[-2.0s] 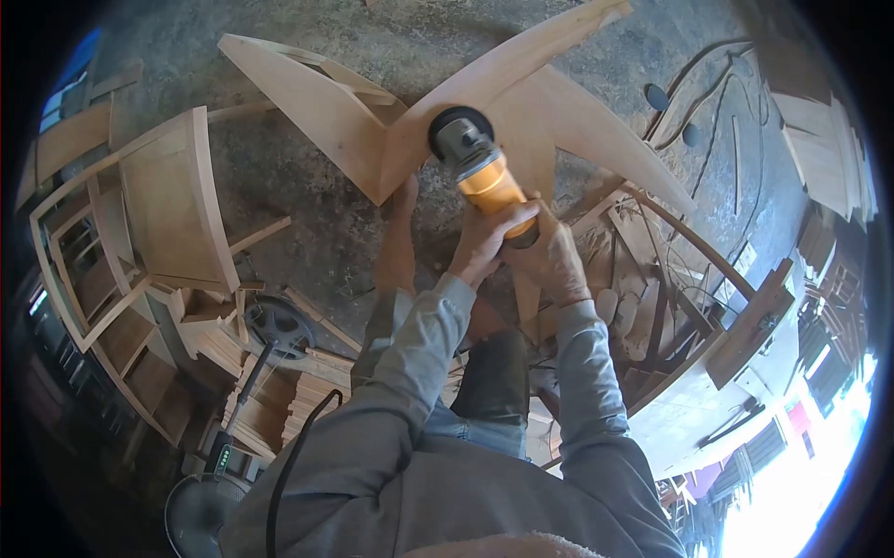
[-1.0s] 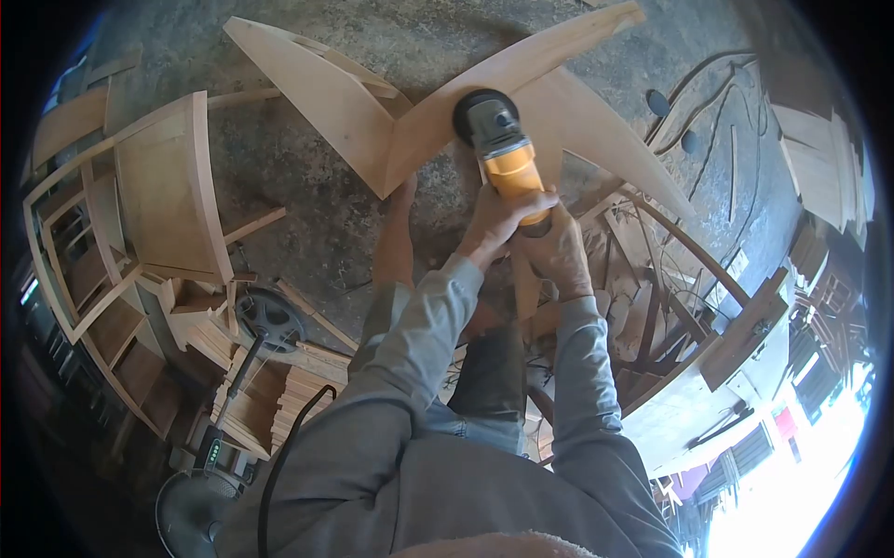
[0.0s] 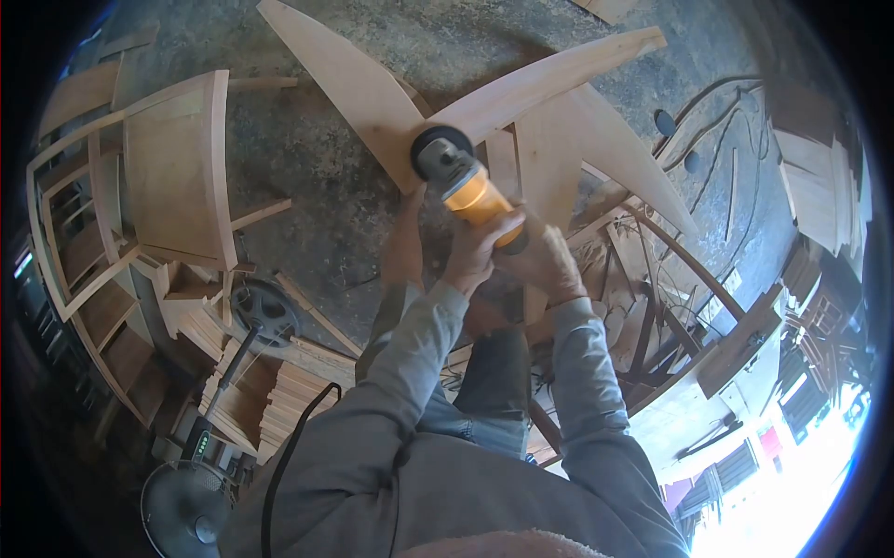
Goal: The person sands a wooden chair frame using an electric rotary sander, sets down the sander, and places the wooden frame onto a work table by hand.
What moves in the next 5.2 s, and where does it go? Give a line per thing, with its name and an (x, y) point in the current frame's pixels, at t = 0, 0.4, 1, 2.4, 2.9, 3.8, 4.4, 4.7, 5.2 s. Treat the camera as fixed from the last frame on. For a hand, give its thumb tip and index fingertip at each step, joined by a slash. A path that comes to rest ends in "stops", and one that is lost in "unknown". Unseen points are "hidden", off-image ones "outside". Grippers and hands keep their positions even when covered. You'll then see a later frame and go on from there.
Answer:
orange and grey electric rotary sander: (468, 190) (598, 124) (412, 193) (644, 85) (478, 152) (537, 153) (547, 123) (639, 113) (412, 201)
left hand: (518, 217)/(510, 196) (632, 165)/(617, 149) (464, 207)/(458, 192) (672, 125)/(653, 114) (522, 186)/(517, 173) (573, 197)/(562, 182) (595, 155)/(593, 144) (662, 158)/(639, 146) (458, 226)/(450, 201)
right hand: (493, 248)/(505, 205) (585, 190)/(598, 176) (447, 249)/(461, 199) (626, 142)/(633, 137) (487, 221)/(511, 174) (530, 224)/(549, 197) (559, 191)/(572, 163) (609, 173)/(617, 164) (440, 257)/(457, 205)

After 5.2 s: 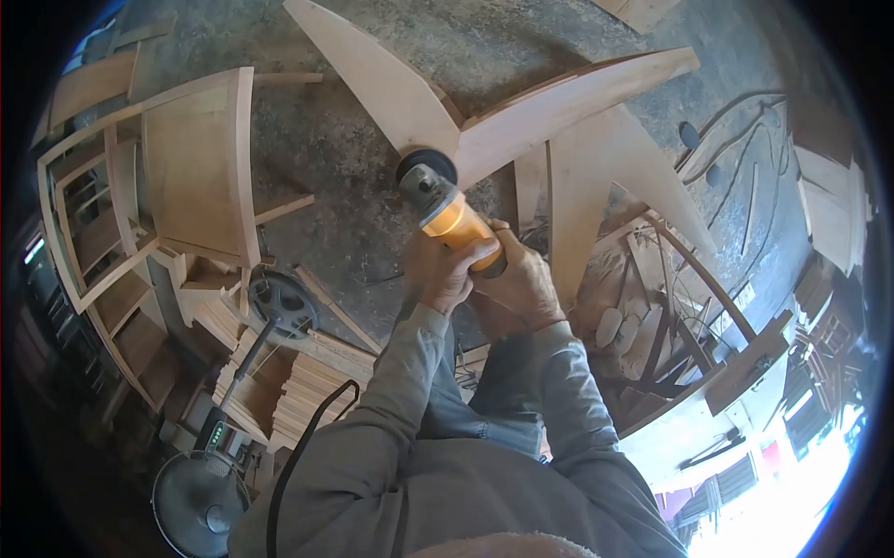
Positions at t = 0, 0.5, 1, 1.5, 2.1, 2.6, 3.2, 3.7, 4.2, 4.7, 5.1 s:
orange and grey electric rotary sander: (447, 215) (505, 212) (479, 217) (486, 243) (603, 177) (616, 162) (495, 207) (403, 106) (386, 117) (520, 337) (474, 392)
left hand: (491, 243)/(485, 217) (546, 246)/(541, 225) (523, 251)/(521, 231) (527, 279)/(522, 253) (637, 219)/(638, 212) (645, 207)/(629, 188) (537, 241)/(531, 223) (448, 125)/(448, 115) (427, 144)/(431, 134) (519, 385)/(530, 356) (461, 430)/(470, 412)
right hand: (472, 271)/(490, 221) (509, 275)/(535, 232) (492, 278)/(518, 233) (498, 298)/(520, 256) (600, 240)/(618, 212) (596, 227)/(609, 207) (501, 272)/(525, 231) (419, 169)/(445, 133) (395, 183)/(426, 141) (477, 381)/(509, 361) (426, 414)/(451, 406)

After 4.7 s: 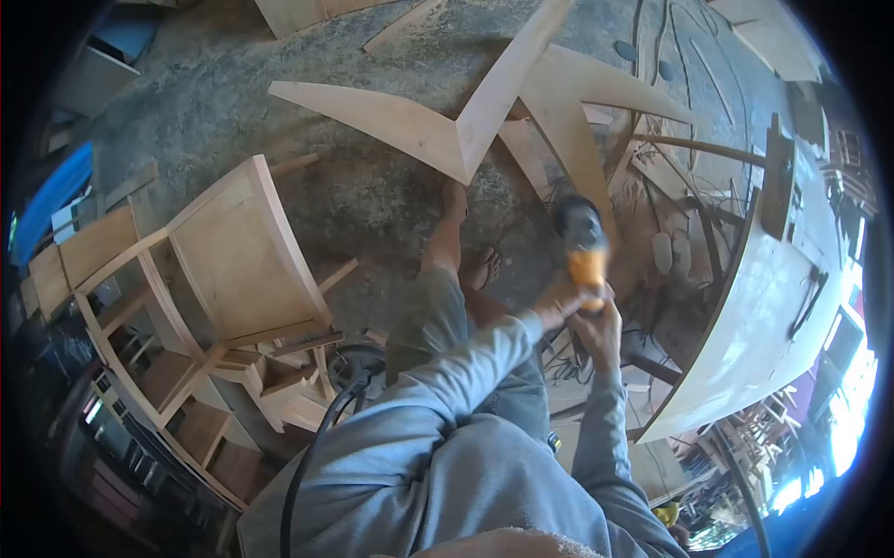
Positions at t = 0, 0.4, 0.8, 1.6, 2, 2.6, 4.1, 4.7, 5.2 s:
orange and grey electric rotary sander: (585, 255) (573, 333) (345, 180) (339, 140) (424, 192) (470, 200) (458, 182) (531, 135) (564, 166)
left hand: (606, 294)/(602, 271) (579, 372)/(580, 356) (368, 207)/(369, 190) (361, 160)/(366, 155) (450, 222)/(448, 209) (491, 232)/(485, 224) (492, 205)/(487, 196) (557, 165)/(544, 152) (582, 199)/(570, 187)
right hand: (570, 311)/(587, 283) (541, 376)/(560, 360) (346, 239)/(369, 192) (337, 195)/(363, 159) (411, 247)/(441, 214) (449, 253)/(476, 239) (461, 238)/(484, 199) (519, 185)/(535, 178) (534, 205)/(555, 201)

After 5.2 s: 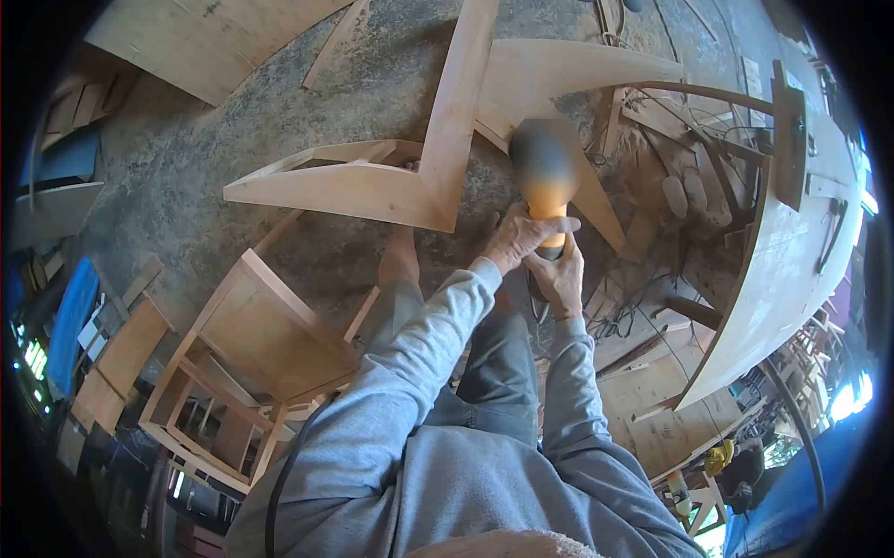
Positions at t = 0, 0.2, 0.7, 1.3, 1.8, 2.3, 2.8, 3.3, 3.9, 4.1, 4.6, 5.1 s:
orange and grey electric rotary sander: (546, 188) (495, 164) (483, 150) (483, 157) (514, 106) (545, 162) (500, 167) (618, 285) (517, 142) (502, 178) (501, 173) (528, 75)
left hand: (573, 228)/(559, 206) (533, 196)/(518, 180) (519, 184)/(506, 166) (516, 193)/(510, 174) (547, 132)/(536, 121) (569, 201)/(559, 180) (531, 198)/(519, 178) (619, 317)/(610, 299) (547, 175)/(536, 159) (535, 211)/(529, 196) (535, 208)/(527, 199) (563, 105)/(554, 105)
right hand: (523, 246)/(546, 228) (487, 227)/(511, 203) (474, 216)/(499, 191) (470, 218)/(501, 182) (492, 163)/(517, 151) (513, 217)/(542, 195) (488, 226)/(516, 196) (577, 309)/(589, 305) (501, 198)/(526, 179) (496, 235)/(522, 201) (494, 236)/(519, 204) (518, 141)/(538, 126)

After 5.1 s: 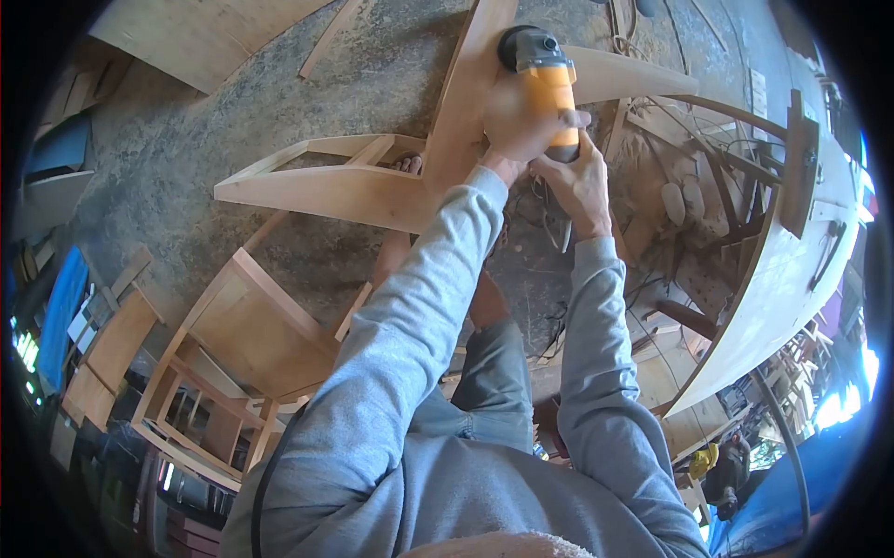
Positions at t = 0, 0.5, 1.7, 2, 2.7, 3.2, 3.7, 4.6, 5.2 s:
orange and grey electric rotary sander: (546, 84) (480, 219) (626, 246) (624, 255) (589, 200) (552, 190) (543, 182) (536, 191) (511, 186)
left hand: (583, 121)/(569, 117) (526, 236)/(510, 214) (496, 184)/(467, 129) (511, 173)/(488, 117) (499, 159)/(485, 111) (574, 231)/(555, 206) (569, 228)/(553, 215) (560, 236)/(548, 220) (543, 230)/(533, 217)
right hand: (532, 155)/(551, 138) (510, 273)/(519, 224) (591, 291)/(602, 279) (585, 300)/(595, 292) (554, 252)/(569, 240) (522, 248)/(545, 235) (516, 245)/(536, 227) (510, 253)/(531, 235) (494, 250)/(518, 231)

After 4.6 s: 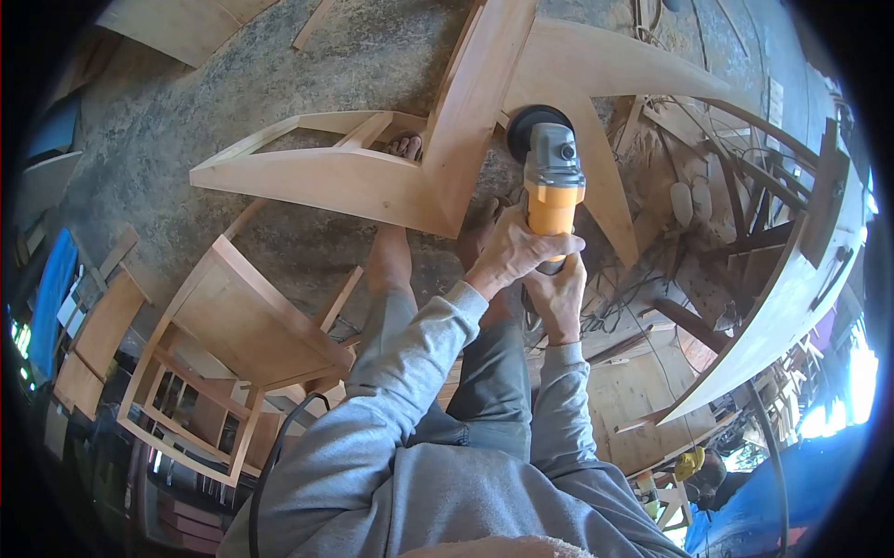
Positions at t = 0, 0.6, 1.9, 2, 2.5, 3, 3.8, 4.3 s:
orange and grey electric rotary sander: (553, 190) (526, 182) (515, 188) (522, 174) (576, 20) outside (486, 240) (513, 193)
left hand: (578, 245)/(564, 224) (560, 237)/(548, 219) (564, 234)/(553, 220) (570, 219)/(559, 206) (632, 64)/(604, 55) (633, 23)/(597, 22) (536, 281)/(523, 251) (567, 236)/(557, 216)
right hand: (519, 258)/(543, 237) (501, 255)/(529, 233) (513, 263)/(538, 216) (519, 251)/(542, 208) (572, 97)/(583, 82) (565, 57)/(575, 48) (500, 306)/(518, 262) (525, 264)/(547, 211)

